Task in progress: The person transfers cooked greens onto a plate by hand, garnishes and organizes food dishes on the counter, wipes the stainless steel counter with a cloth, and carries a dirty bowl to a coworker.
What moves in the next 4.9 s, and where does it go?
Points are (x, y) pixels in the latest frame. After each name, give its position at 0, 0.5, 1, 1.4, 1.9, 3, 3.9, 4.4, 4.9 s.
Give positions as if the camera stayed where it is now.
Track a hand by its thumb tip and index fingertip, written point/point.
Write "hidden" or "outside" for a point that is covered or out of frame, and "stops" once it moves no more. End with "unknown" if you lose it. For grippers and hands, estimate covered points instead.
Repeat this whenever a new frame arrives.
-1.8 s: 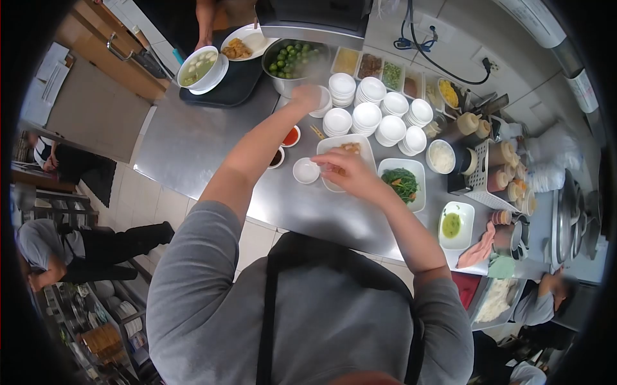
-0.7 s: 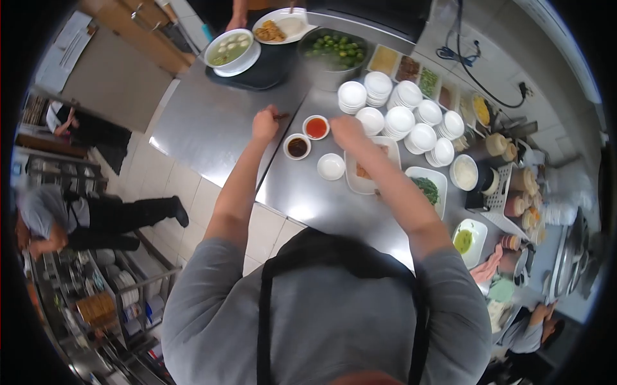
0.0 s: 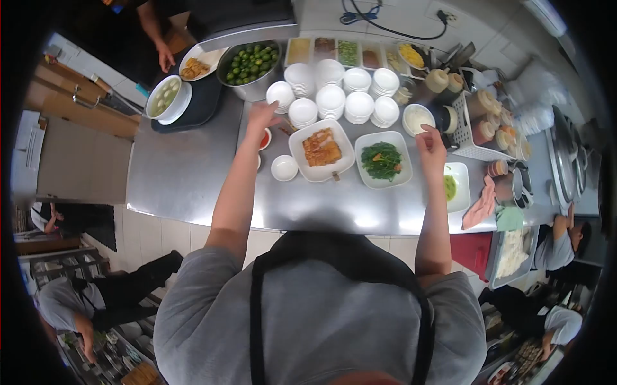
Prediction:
white square plate of fried meat: (321, 150) (321, 150) (321, 150) (319, 154) (189, 140) (176, 117) stops
white square plate of cooked greens: (383, 160) (383, 160) (383, 160) (383, 161) (387, 166) (208, 129) stops
round white bowl of rice: (418, 119) (418, 119) (418, 119) (418, 119) (418, 119) (418, 119) (417, 120) (396, 151) (297, 166)
left hand: (280, 99)/(276, 105) (285, 104)/(286, 106) (316, 184)/(318, 184) (306, 181)/(310, 174) (191, 160)/(194, 151) (148, 227)/(151, 221) (388, 159)/(387, 159) (385, 138)/(386, 139) (275, 174)/(279, 160)
right hand: (418, 135)/(423, 125) (433, 154)/(433, 150) (408, 175)/(405, 159) (408, 175)/(407, 160) (410, 182)/(410, 170) (222, 125)/(221, 120) (428, 104)/(429, 111) (415, 139)/(408, 140) (324, 159)/(318, 150)

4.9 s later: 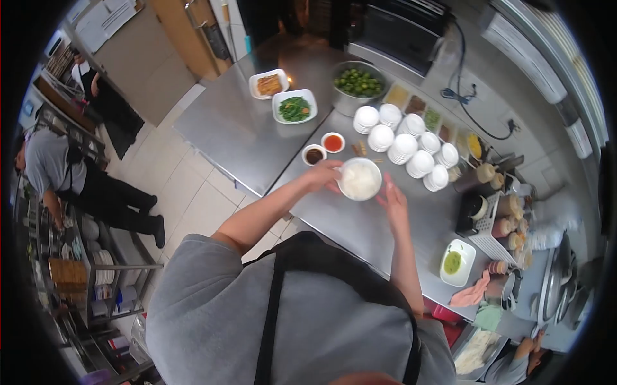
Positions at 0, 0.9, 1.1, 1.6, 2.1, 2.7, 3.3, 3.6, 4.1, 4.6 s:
round white bowl of rice: (360, 179) (259, 108) stops
white square bowl with green liquid residue: (456, 263) (456, 263) (456, 263) (456, 263) (456, 263) (456, 263) (456, 262) (439, 246) (391, 218) (420, 217)
pink cloth: (472, 292) (472, 292) (472, 292) (472, 292) (472, 292) (472, 292) (470, 290) (473, 264) (457, 206) (395, 255)
white paper order ticket: (545, 81) (545, 81) (545, 81) (472, 95) hidden hidden hidden hidden hidden hidden
left hand: (343, 174)/(348, 166) (246, 110)/(249, 109) (293, 102)/(296, 97) (481, 100)/(501, 72) unknown
right hand: (391, 181)/(385, 174) (439, 155)/(448, 144) (540, 114)/(541, 109) (482, 142)/(484, 136) (514, 214)/(511, 208) (511, 289)/(510, 285) (479, 281)/(490, 281) (461, 259)/(477, 255) (450, 202)/(462, 195) (400, 267)/(402, 254)

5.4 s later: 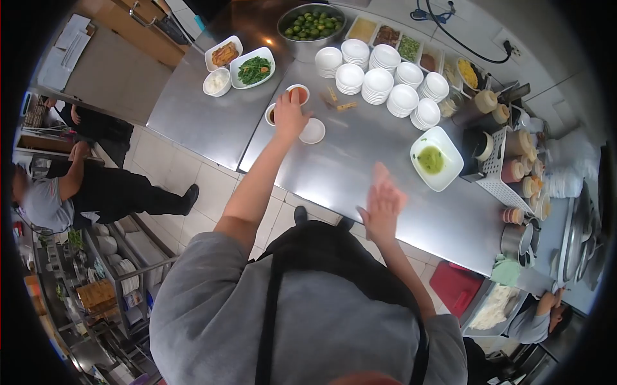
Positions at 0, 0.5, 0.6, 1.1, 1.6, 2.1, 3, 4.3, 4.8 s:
pink cloth: (387, 189) (356, 151) (354, 148) (352, 121) (422, 212) (351, 164) (245, 139) (165, 133) (245, 181)
small dish of red sauce: (298, 94) (296, 79) stops
small dish of dark sauce: (274, 116) (274, 116) (274, 116) (274, 116) (274, 116) (281, 113) (292, 99) stops
small empty white dish: (311, 131) (311, 131) (311, 131) (316, 127) (328, 58) stops
left hand: (310, 110)/(297, 86) (301, 86)/(290, 64) (302, 83)/(290, 62) (319, 138)/(321, 109) (346, 82)/(335, 56) (283, 122)/(278, 97) (256, 117)/(247, 91) (187, 235)/(184, 232) (194, 181)/(192, 174)
right hand: (362, 207)/(377, 185) (332, 159)/(344, 136) (332, 153)/(342, 130) (332, 132)/(340, 112) (404, 227)/(423, 208) (326, 184)/(340, 155) (241, 146)/(235, 129) (160, 134)/(155, 131) (237, 174)/(230, 176)

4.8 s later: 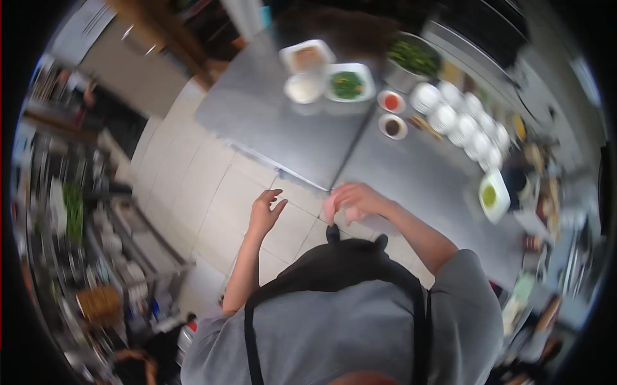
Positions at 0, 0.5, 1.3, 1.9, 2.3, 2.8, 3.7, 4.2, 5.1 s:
white square bowl with green liquid residue: (493, 196) (493, 196) (490, 198) (431, 230) (309, 262) (218, 243) (131, 164) (103, 148) (75, 109)
pink cloth: (342, 204) (410, 205) (514, 250) (445, 262) (363, 267) (284, 150) (189, 120) (203, 101) hidden
left hand: (285, 199)/(280, 190) (441, 196)/(442, 184) (482, 198)/(483, 191) (409, 245)/(410, 230) (289, 280)/(292, 268) (212, 266)/(210, 254) (126, 180)/(128, 175) (100, 159)/(102, 156) (74, 118)/(75, 116)
right hand: (348, 198)/(340, 200) (399, 211)/(405, 193) (513, 240)/(524, 234) (432, 237)/(440, 218) (363, 256)/(356, 253) (276, 173)/(273, 150) (180, 118)/(188, 116) (196, 95)/(198, 95) (142, 103)/(145, 103)

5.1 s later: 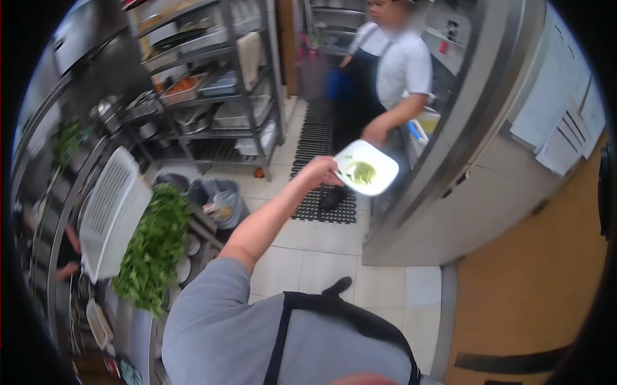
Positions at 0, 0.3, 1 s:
white square bowl with green liquid residue: (365, 167) (397, 128) (406, 99)
left hand: (336, 166)/(342, 164) (375, 122)/(378, 126) (397, 99)/(399, 100)
right hand: (398, 338)/(398, 342) (412, 320)/(410, 325) (356, 326)/(354, 330)

